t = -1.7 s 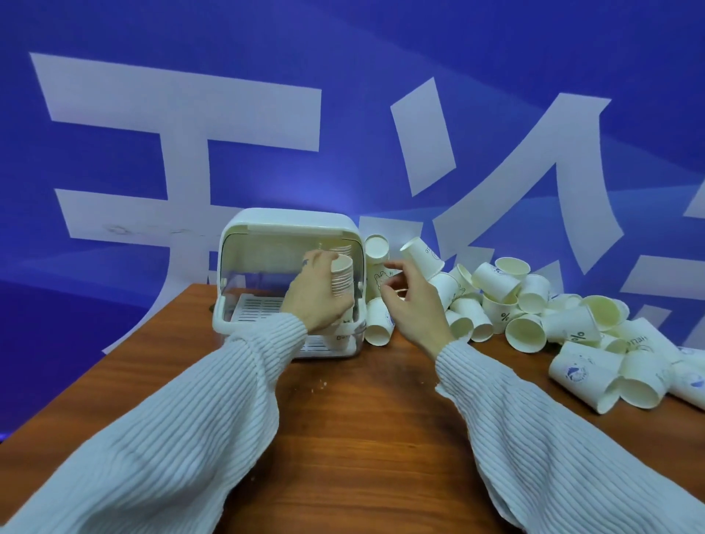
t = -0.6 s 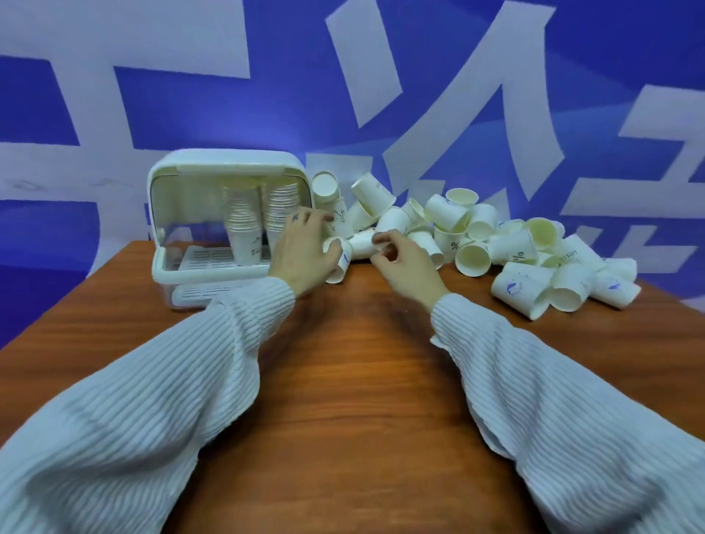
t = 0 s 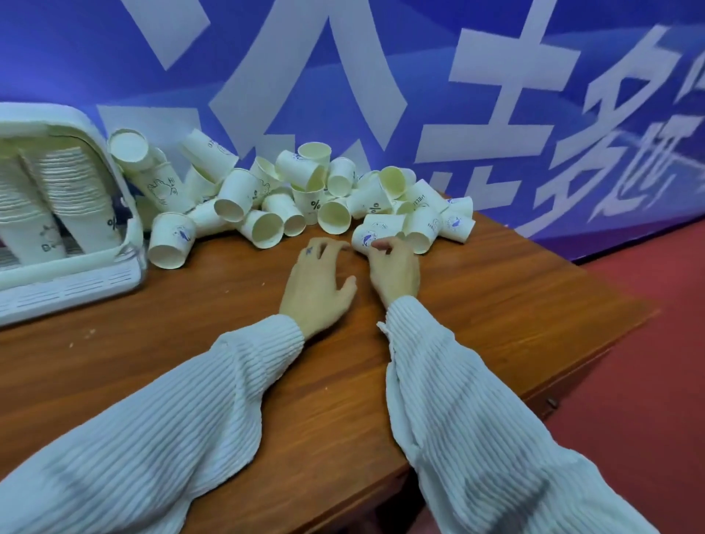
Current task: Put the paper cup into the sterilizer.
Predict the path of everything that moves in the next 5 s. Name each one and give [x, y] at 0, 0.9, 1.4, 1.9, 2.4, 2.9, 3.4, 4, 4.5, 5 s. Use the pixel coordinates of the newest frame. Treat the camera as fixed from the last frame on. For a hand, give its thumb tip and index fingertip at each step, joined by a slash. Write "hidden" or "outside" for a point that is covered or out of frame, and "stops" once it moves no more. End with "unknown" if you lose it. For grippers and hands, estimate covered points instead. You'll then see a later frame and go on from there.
white paper cup with blue logo: [372, 239] [80, 238] [116, 246] outside outside [75, 226] [75, 228] hidden hidden hidden
white paper cup: [171, 239] [171, 239] [187, 231] [118, 190] [77, 258] hidden hidden hidden hidden hidden
white paper cup with dark print: [133, 152] [133, 152] [133, 152] [133, 152] [133, 152] [133, 152] [129, 150] [60, 163] outside outside
white paper cup with line drawing: [164, 187] [164, 187] [164, 187] [164, 187] [164, 187] [164, 187] hidden hidden [159, 192] [57, 173]
left hand: [352, 278]/[344, 244] [119, 242]/[56, 230] [147, 248]/[88, 231] outside outside [96, 222]/[64, 221] [84, 209]/[18, 177] [68, 170]/[6, 150] [32, 172]/outside outside
right hand: [375, 246]/[371, 242] [170, 248]/[176, 220] [162, 248]/[184, 215] [146, 184]/[137, 179] [60, 224]/[59, 219] [147, 222]/[149, 208] [142, 173]/[125, 115] [114, 166]/[116, 165] [152, 197]/[165, 152] [64, 196]/[54, 141]

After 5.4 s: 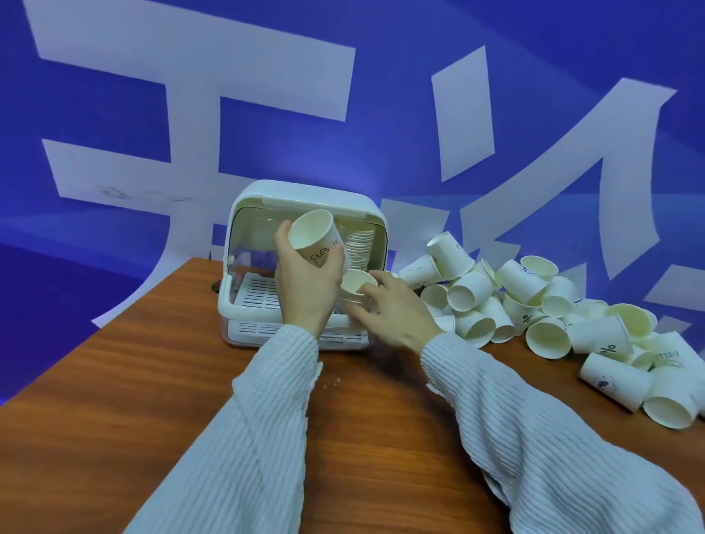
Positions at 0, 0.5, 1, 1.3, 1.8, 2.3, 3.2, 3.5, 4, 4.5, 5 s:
white paper cup with dark print: [318, 241] [356, 276] [362, 284] [365, 288] [365, 288] [365, 288] hidden hidden hidden hidden hidden
white paper cup with smiley print: [444, 325] [444, 325] [432, 339] [437, 350] [440, 331] [341, 248] [330, 245] [349, 282] stops
white paper cup with percent sign: [470, 290] [470, 290] [470, 290] [470, 290] [477, 282] [430, 249] [350, 290] hidden hidden hidden hidden
white paper cup with blue logo: [475, 327] [475, 327] [475, 327] [475, 327] [475, 327] [475, 327] [475, 327] [475, 327] [477, 329] [434, 358] [429, 356]
white paper cup with smiley print: [449, 254] [449, 254] [449, 254] [449, 254] [449, 254] [449, 254] [449, 254] [449, 254] [449, 254] [449, 254] [482, 309]
left hand: [337, 244]/[288, 219] [367, 281]/[341, 247] [415, 309]/[413, 272] [437, 367]/[435, 307] [444, 345]/[429, 287] [355, 248]/[320, 220] [349, 255]/[310, 221] [365, 281]/[343, 268] [405, 295]/[400, 263] [437, 375]/[430, 309] [438, 364]/[423, 311]
right hand: [348, 303]/[356, 300] [374, 306]/[389, 268] [441, 347]/[452, 318] [472, 310]/[473, 300] [470, 282]/[501, 286] [418, 268]/[457, 242] [346, 309]/[354, 272] [347, 304]/[360, 267] [459, 341]/[458, 339] [443, 332]/[433, 342] [455, 326]/[455, 315]

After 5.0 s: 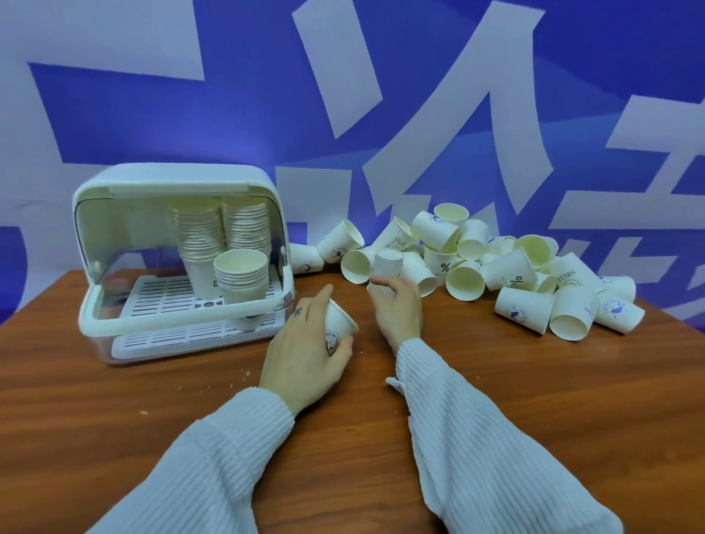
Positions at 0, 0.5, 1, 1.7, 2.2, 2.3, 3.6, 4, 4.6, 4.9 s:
white paper cup with blue logo: [337, 327] [335, 328] [333, 343] [245, 305] [122, 249] [121, 250] [239, 257] [239, 257] [239, 257] hidden
white paper cup with smiley print: [387, 268] [381, 269] [336, 300] [333, 311] [251, 213] [238, 220] hidden hidden hidden hidden
white paper cup with blue logo: [357, 264] [357, 264] [357, 264] [357, 264] [357, 264] [357, 264] [341, 270] [311, 285] [170, 231] [132, 219]
white paper cup with blue logo: [340, 241] [340, 241] [340, 241] [340, 241] [340, 241] [340, 241] [340, 241] [338, 236] [333, 225] [239, 229]
left hand: [350, 333]/[327, 282] [348, 334]/[322, 281] [348, 345]/[323, 296] [288, 292]/[236, 257] [160, 233]/[94, 212] [158, 233]/[93, 216] [269, 255]/[229, 220] [329, 298]/[313, 237] [202, 223]/[141, 191] [167, 213]/[99, 188]
right hand: [371, 289]/[370, 278] [377, 277]/[387, 251] [360, 301]/[371, 271] [327, 335]/[333, 279] [238, 236]/[268, 205] [224, 245]/[254, 214] [341, 252]/[334, 248] [322, 267]/[323, 258] [361, 215]/[355, 209] [257, 202]/[247, 196]

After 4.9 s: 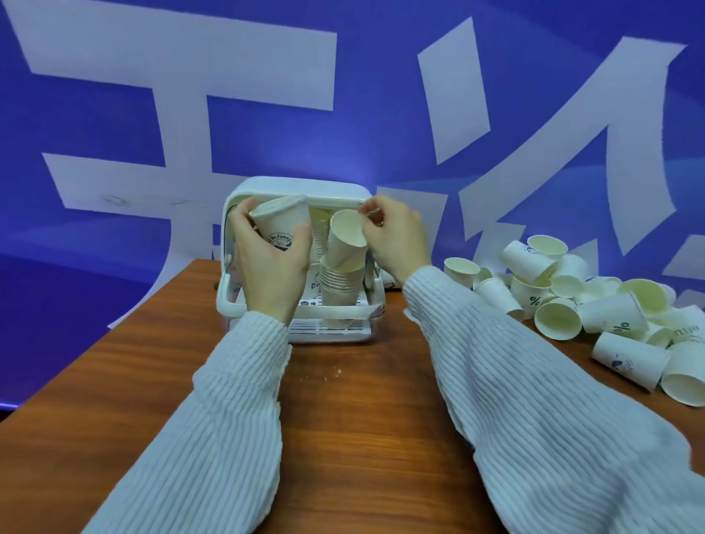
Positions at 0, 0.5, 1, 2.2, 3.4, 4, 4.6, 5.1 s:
white paper cup with blue logo: [282, 225] [331, 226] [353, 259] [353, 259] hidden hidden hidden hidden
white paper cup with dark print: [462, 272] [462, 272] [457, 275] [316, 226] [314, 207] [350, 253] stops
white paper cup: [390, 279] [390, 279] [390, 279] [426, 260] [348, 258] hidden hidden hidden
white paper cup with smiley print: [499, 297] [499, 297] [499, 297] [499, 297] [499, 297] [499, 297] [495, 302] [452, 336]
left hand: [306, 222]/[260, 197] [348, 230]/[316, 202] [371, 269]/[337, 221] [342, 224]/[287, 189] [338, 209]/[289, 189] [350, 250]/[331, 241] [481, 339]/[460, 297] [477, 332]/[426, 296]
right hand: [369, 219]/[360, 212] [376, 242]/[376, 235] [457, 281]/[446, 282] [416, 253]/[438, 232] [349, 261]/[365, 220] [456, 291]/[462, 277] [498, 312]/[512, 298] [534, 269]/[528, 260]

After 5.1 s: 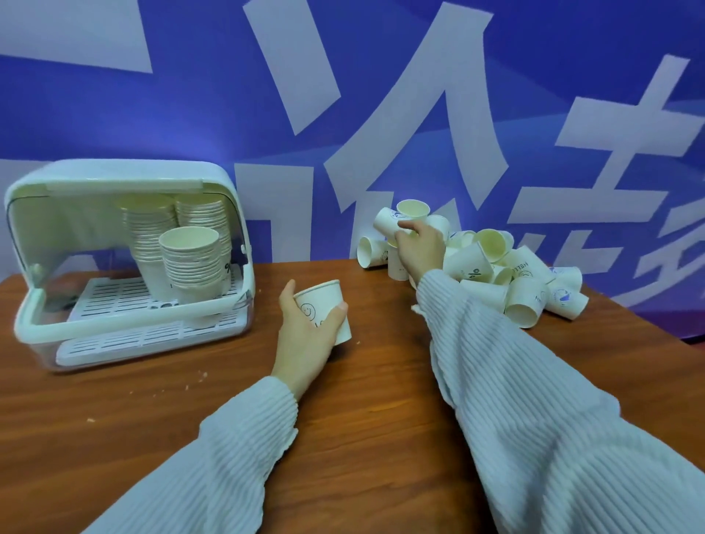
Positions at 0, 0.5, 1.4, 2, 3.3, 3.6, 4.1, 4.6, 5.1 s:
white paper cup with smiley print: [324, 312] [266, 266] [90, 225] [155, 192] [185, 234] stops
white paper cup with blue logo: [392, 224] [314, 200] [183, 241] hidden hidden hidden hidden hidden hidden
white paper cup with blue logo: [486, 295] [486, 295] [486, 295] [486, 295] [486, 295] [468, 294] [465, 295] [405, 334] [368, 296]
white paper cup with percent sign: [468, 263] [468, 263] [468, 263] [468, 263] [468, 263] [468, 263] [468, 263] [461, 267] [434, 251]
left hand: [343, 302]/[294, 275] [283, 252]/[230, 225] [123, 220]/[54, 197] [184, 199]/[128, 159] [285, 272]/[273, 241] [367, 308]/[360, 280] [438, 355]/[427, 302] [424, 351]/[401, 301] [391, 305]/[356, 266]
right hand: [397, 233]/[394, 225] [339, 208]/[338, 189] [189, 274]/[163, 234] [251, 245]/[250, 220] [383, 289]/[382, 269] [468, 297]/[468, 284] [492, 297]/[501, 286] [465, 276]/[462, 259] [465, 254]/[469, 245]

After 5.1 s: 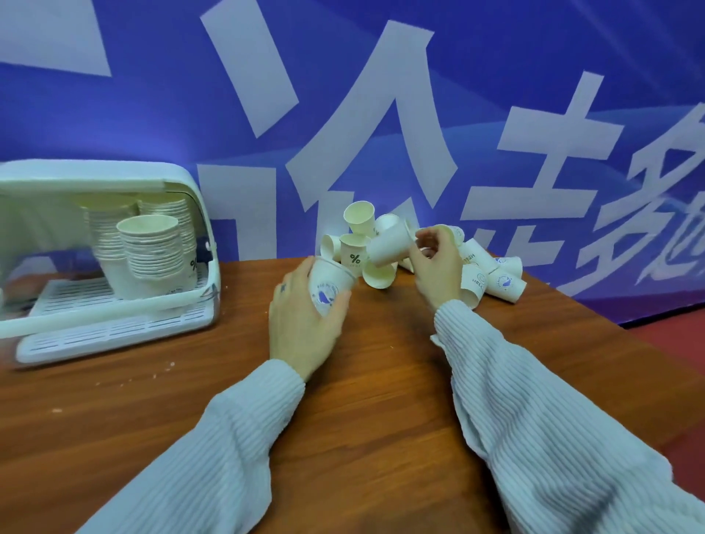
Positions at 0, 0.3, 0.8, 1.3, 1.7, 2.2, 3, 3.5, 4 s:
white paper cup with blue logo: [328, 286] [227, 265] [47, 268] [71, 184] [121, 194] hidden hidden hidden hidden
white paper cup with percent sign: [389, 244] [273, 218] [145, 213] [145, 230] hidden hidden hidden hidden hidden
stack of nested paper cups: hidden hidden hidden hidden hidden [135, 252] [58, 256] [52, 255] [52, 255]
left hand: [346, 290]/[313, 257] [248, 261]/[190, 219] [77, 261]/outside [94, 184]/[40, 154] [134, 203]/[103, 161] [154, 253]/[112, 206] [73, 247]/[13, 211] [160, 250]/[149, 220] [339, 327]/[340, 298]
right hand: [413, 245]/[416, 237] [300, 220]/[294, 213] [153, 205]/[135, 202] [140, 249]/[125, 244] [151, 246]/[147, 239] [158, 244]/[154, 221] [166, 283]/[150, 254] [225, 277]/[220, 257] [379, 288]/[376, 271]

